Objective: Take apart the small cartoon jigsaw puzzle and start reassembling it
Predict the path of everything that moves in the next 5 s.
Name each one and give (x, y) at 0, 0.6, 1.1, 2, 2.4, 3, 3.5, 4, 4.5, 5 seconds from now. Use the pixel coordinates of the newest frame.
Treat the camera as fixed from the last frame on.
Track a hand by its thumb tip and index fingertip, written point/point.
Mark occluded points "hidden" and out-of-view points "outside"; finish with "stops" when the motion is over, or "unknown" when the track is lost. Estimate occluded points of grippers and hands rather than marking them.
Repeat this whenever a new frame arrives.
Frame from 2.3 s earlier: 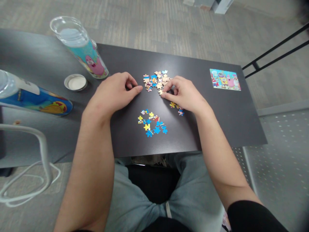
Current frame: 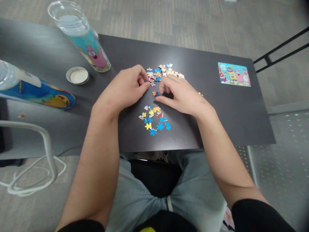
blue and red puzzle piece: (155, 93) (181, 90) hidden hidden hidden hidden hidden hidden hidden hidden
yellow-green puzzle piece: hidden hidden hidden (153, 82) (164, 76) (159, 76) (150, 90) (149, 100) stops
blue and yellow puzzle piece: hidden hidden hidden (179, 82) (164, 84) (157, 88) (158, 97) (157, 102) (156, 106) (156, 106)
left hand: (150, 87)/(148, 83) (150, 88)/(144, 85) (152, 87)/(144, 87) (153, 87)/(145, 88) (177, 79)/(161, 85) (171, 80)/(156, 83) (152, 90)/(144, 94) (151, 97)/(142, 92) (155, 89)/(151, 82) (151, 88)/(149, 84)
right hand: (155, 101)/(159, 97) (184, 96)/(187, 85) (180, 101)/(176, 98) (178, 84)/(180, 84) (163, 86)/(164, 84) (156, 90)/(156, 90) (160, 98)/(157, 97) (158, 103)/(161, 95) (169, 86)/(164, 78) (166, 83)/(165, 83)

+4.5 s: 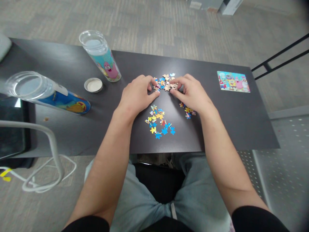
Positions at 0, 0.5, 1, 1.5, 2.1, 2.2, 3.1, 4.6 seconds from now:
blue puzzle piece: (172, 86) (169, 89) (170, 92) (167, 97) hidden hidden hidden hidden
multicolored puzzle piece: (157, 88) (157, 88) (157, 87) (158, 90) (161, 98) (164, 100) hidden hidden
pale pink puzzle piece: hidden hidden hidden hidden (158, 89) (158, 89) (168, 101) (171, 103)
left hand: (160, 95)/(156, 89) (155, 94)/(154, 91) (158, 92)/(153, 90) (159, 94)/(158, 90) (156, 91)/(153, 90) (156, 92)/(154, 89) (165, 103)/(163, 99) (161, 98)/(165, 95)
right hand: (172, 92)/(168, 85) (170, 90)/(169, 90) (168, 92)/(171, 95) (167, 99)/(170, 96) (166, 99)/(159, 97) (168, 102)/(162, 100) (171, 95)/(168, 91) (173, 97)/(177, 95)

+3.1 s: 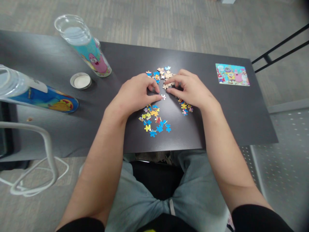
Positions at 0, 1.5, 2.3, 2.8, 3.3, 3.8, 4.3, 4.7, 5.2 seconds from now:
pale pink puzzle piece: (163, 97) (166, 99) (179, 96) hidden hidden hidden hidden hidden hidden
blue patterned puzzle piece: (166, 86) (168, 90) (179, 91) hidden hidden hidden hidden hidden hidden
left hand: (160, 99)/(158, 96) (156, 94)/(159, 90) (152, 85)/(152, 84) (150, 84)/(149, 84) (152, 85)/(152, 84) (150, 85)/(150, 84) (152, 84)/(150, 83) (152, 86)/(155, 77) (160, 91)/(163, 84)
right hand: (166, 90)/(163, 87) (168, 93)/(172, 91) (178, 99)/(176, 99) (171, 84)/(169, 76) (171, 83)/(172, 84) (176, 89)/(179, 82) (160, 90)/(168, 84) (167, 87)/(165, 78) (165, 87)/(164, 86)

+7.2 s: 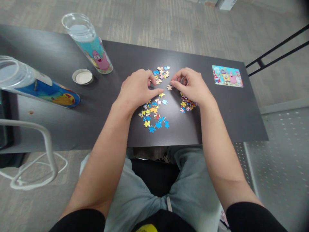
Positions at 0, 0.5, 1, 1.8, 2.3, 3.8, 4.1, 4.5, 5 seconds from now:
yellow puzzle piece: (162, 95) (158, 100) (158, 100) hidden hidden hidden hidden hidden hidden
blue puzzle piece: (169, 87) (168, 90) (167, 93) (166, 99) (166, 99) (166, 99) (166, 99) hidden hidden
left hand: (159, 93)/(152, 88) (154, 87)/(156, 81) (159, 94)/(162, 88) (155, 86)/(155, 82) (155, 87)/(155, 84) (152, 84)/(158, 82) (148, 76)/(146, 75) (148, 81)/(147, 77) (147, 83)/(147, 79)
right hand: (166, 85)/(170, 85) (166, 92)/(170, 90) (169, 93)/(169, 91) (164, 92)/(166, 90) (161, 95)/(162, 93) (170, 85)/(170, 86) (177, 80)/(167, 79) (168, 94)/(158, 92) (168, 88)/(163, 84)

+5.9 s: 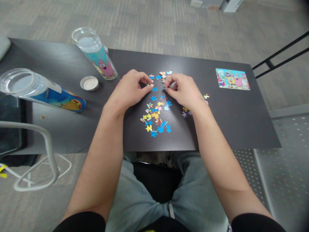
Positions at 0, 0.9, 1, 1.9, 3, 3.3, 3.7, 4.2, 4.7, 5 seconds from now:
yellow patterned puzzle piece: hidden (150, 84) (150, 84) (150, 84) (147, 96) (149, 97) hidden hidden hidden hidden
multicolored puzzle piece: hidden hidden hidden hidden (166, 80) (165, 82) (163, 86) (165, 86) (175, 85) hidden
blue puzzle piece with striped edge: (152, 77) (152, 77) (152, 77) (152, 77) (152, 77) (152, 77) (152, 77) (152, 77) (152, 81) (153, 84)
left hand: (150, 90)/(151, 86) (141, 90)/(141, 87) (139, 88)/(140, 85) (140, 87)/(141, 85) (144, 98)/(149, 95) (149, 96)/(149, 92) (152, 96)/(149, 91) (148, 86)/(147, 82) (150, 88)/(153, 83) (151, 88)/(153, 86)
right hand: (169, 91)/(163, 90) (157, 102)/(151, 92) (152, 103)/(147, 89) (164, 110)/(166, 91) (168, 79)/(169, 80) (165, 84)/(169, 83) (165, 87)/(169, 86) (167, 87)/(169, 86) (172, 82)/(175, 84) (167, 83)/(166, 80)

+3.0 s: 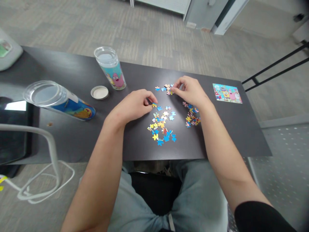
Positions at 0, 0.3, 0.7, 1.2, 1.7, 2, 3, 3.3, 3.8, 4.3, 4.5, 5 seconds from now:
multicolored puzzle piece: (170, 92) (169, 93) (168, 97) (170, 97) (178, 96) hidden hidden hidden hidden hidden hidden hidden
blue puzzle piece with striped edge: (157, 88) (157, 88) (157, 88) (157, 88) (157, 92) (158, 95) (158, 101) (159, 102) hidden hidden hidden hidden
yellow and blue puzzle piece: hidden hidden hidden hidden hidden (170, 91) (179, 94) (179, 94) (186, 99) hidden hidden hidden
light blue and white puzzle piece: (173, 85) (173, 85) (173, 85) (173, 85) (173, 85) (173, 85) (173, 85) (173, 85) (173, 85) (173, 87) (173, 89) (165, 100)
left hand: (150, 107)/(156, 105) (155, 105)/(155, 102) (158, 106)/(155, 101) (155, 96)/(153, 93) (156, 98)/(158, 93) (157, 98)/(158, 96) (157, 100)/(157, 100) stops
right hand: (172, 91)/(173, 91) (170, 95)/(173, 94) (170, 97)/(173, 97) (171, 97)/(173, 97) (176, 94)/(178, 95) (171, 94)/(170, 91) (181, 89)/(180, 85) (176, 97)/(179, 93) (180, 98)/(183, 91) (175, 92)/(172, 89) (175, 93)/(171, 89) (163, 106)/(160, 103)

